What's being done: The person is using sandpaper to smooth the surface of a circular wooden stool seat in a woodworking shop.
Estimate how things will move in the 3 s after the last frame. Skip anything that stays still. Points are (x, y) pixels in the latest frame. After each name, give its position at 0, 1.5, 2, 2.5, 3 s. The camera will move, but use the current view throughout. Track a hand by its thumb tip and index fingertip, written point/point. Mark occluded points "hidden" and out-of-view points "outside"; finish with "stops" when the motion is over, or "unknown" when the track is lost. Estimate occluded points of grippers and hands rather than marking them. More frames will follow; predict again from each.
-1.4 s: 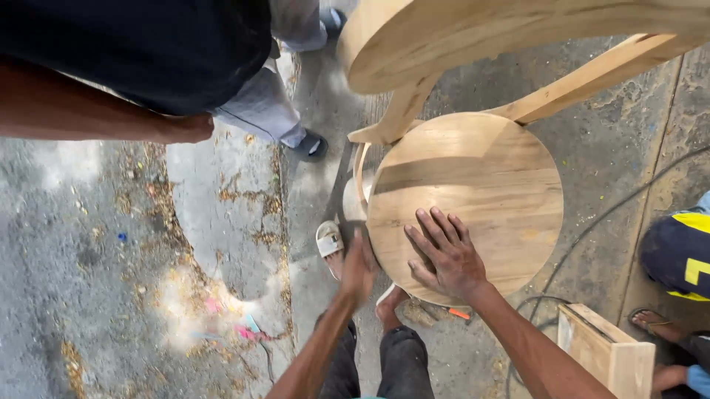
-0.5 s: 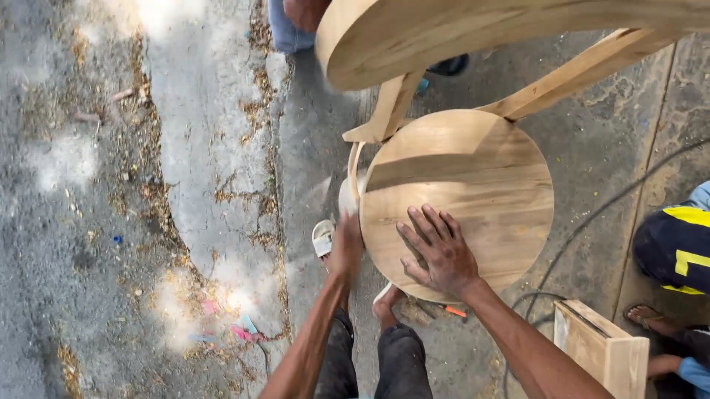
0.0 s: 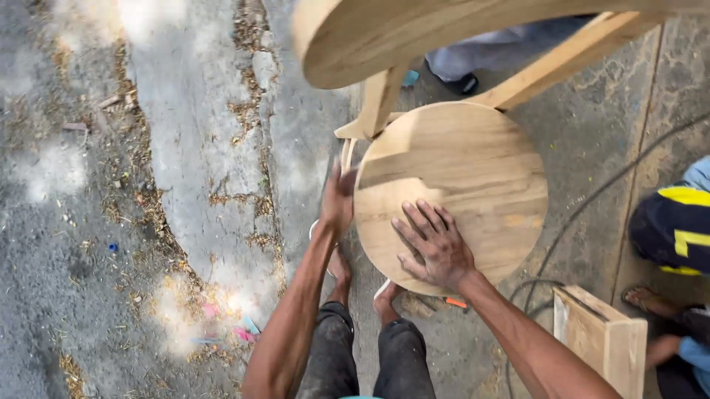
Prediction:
sandpaper piece with teal backing: hidden (352, 176) (388, 272) (478, 280) (454, 315)
left hand: (337, 173)/(364, 164) (365, 203)/(360, 177) (368, 276)/(374, 272) (471, 229)/(474, 191) (475, 155)/(467, 119)
right hand: (398, 255)/(393, 222) (397, 257)/(392, 222) (400, 272)/(388, 246) (486, 281)/(476, 275) (464, 303)/(477, 333)

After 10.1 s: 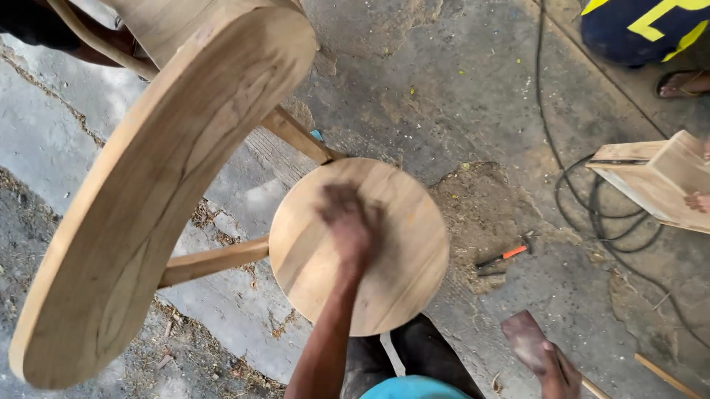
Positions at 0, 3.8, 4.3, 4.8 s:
sandpaper piece with teal backing: (525, 338) (524, 386) outside hidden
right hand: (543, 345)/(538, 358) (532, 384)/(514, 371) outside (472, 338)/(460, 338)

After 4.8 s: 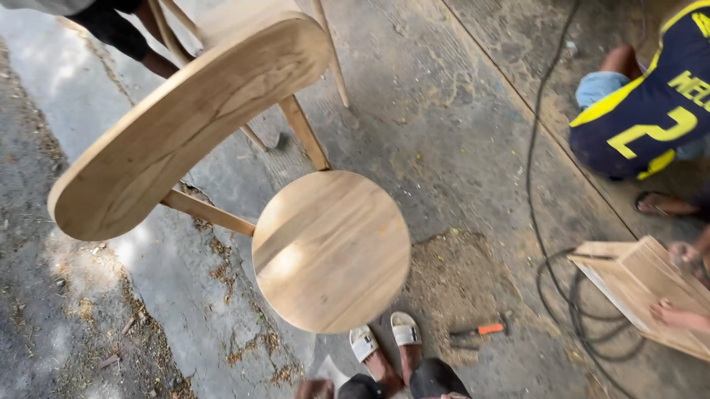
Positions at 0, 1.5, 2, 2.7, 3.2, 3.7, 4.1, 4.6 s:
sandpaper piece with teal backing: hidden (366, 293) (328, 310) (362, 284) (368, 258) (414, 262) (401, 247) (401, 243)
left hand: (331, 378)/(325, 380) (331, 310)/(337, 304) (319, 308)/(314, 288) (338, 309)/(340, 301) (350, 299)/(344, 290) (354, 278)/(347, 269) stops
right hand: (411, 353)/(400, 354) (374, 292)/(370, 297) (332, 322)/(330, 312) (370, 288)/(361, 285) (374, 261)/(369, 254) (413, 268)/(413, 255) (398, 260)/(405, 240) (399, 260)/(403, 237)

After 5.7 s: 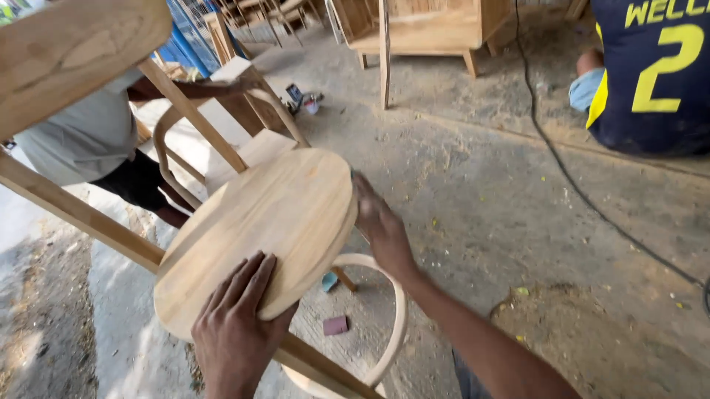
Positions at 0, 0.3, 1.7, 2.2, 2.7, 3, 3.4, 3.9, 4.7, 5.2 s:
sandpaper piece with teal backing: (355, 180) (353, 174) (342, 235) (354, 174) (359, 185) (362, 192) (346, 235) (345, 218) (358, 190) (361, 185)
right hand: (365, 206)/(359, 176) (363, 206)/(356, 173) (352, 223)/(349, 199) (353, 217)/(350, 184) (362, 237)/(364, 210) (368, 233)/(375, 197) (337, 285)/(344, 240) (343, 288)/(335, 243) (366, 240)/(361, 199) (371, 232)/(367, 194)

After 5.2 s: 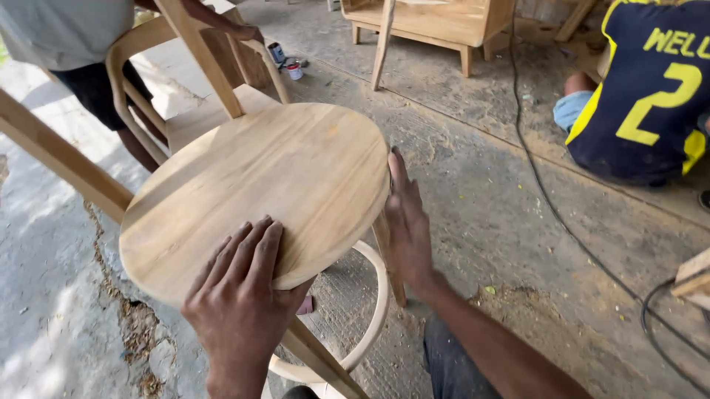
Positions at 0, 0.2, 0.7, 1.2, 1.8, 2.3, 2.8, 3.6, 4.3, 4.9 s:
sandpaper piece with teal backing: (393, 157) (355, 220) (342, 249) (391, 228) outside (283, 281) (180, 292) (301, 285) (185, 301) (94, 257)
left hand: (314, 255)/(286, 228) (315, 259)/(284, 232) (318, 259)/(285, 230) (305, 333)/(269, 272) (194, 362)/(155, 352) (297, 286)/(271, 265) (240, 298)/(202, 279) (321, 285)/(291, 272) (199, 327)/(167, 288) (105, 280)/(123, 239)
right hand: (398, 212)/(395, 170) (364, 258)/(364, 213) (352, 279)/(388, 218) (424, 274)/(401, 245) (367, 273)/(347, 203) (329, 233)/(331, 199) (334, 230)/(337, 195) (339, 231)/(341, 199) (337, 222)/(337, 201) (333, 237)/(335, 207)

